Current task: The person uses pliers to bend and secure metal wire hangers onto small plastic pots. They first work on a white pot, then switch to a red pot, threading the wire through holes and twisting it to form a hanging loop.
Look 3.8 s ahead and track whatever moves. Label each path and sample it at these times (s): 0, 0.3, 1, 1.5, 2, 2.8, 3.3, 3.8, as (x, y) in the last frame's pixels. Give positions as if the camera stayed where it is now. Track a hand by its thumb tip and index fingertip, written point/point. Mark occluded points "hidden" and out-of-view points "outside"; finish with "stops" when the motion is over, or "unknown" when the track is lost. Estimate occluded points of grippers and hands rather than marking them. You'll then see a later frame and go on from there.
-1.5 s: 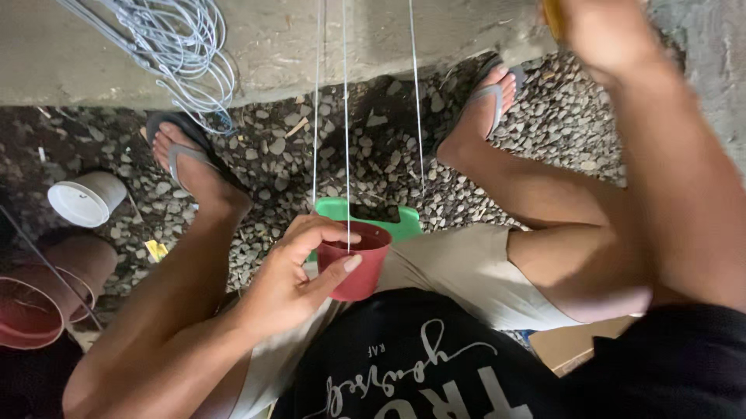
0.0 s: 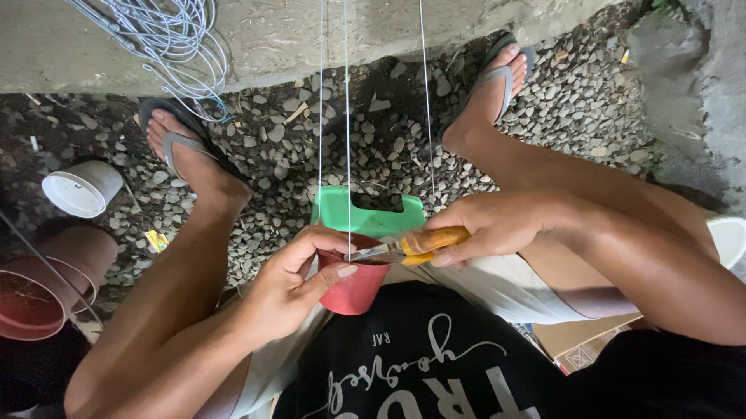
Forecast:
small red plastic pot: (353, 277) (357, 279) (351, 278) (350, 266) (356, 261) stops
yellow-handled pliers: (415, 246) (418, 245) (413, 247) (413, 238) (421, 235) (429, 233) (422, 233) (423, 236)
left hand: (348, 273)/(351, 254) (349, 268)/(355, 255) (341, 254)/(348, 253) (345, 246)/(348, 242) (354, 262)/(354, 243) (347, 252)/(365, 231) stops
right hand: (438, 266)/(428, 256) (439, 265)/(441, 263) (431, 268)/(435, 267) (424, 263)/(431, 247) (439, 258)/(416, 237) (448, 256)/(424, 236) (442, 257)/(425, 240) (443, 263)/(418, 241)

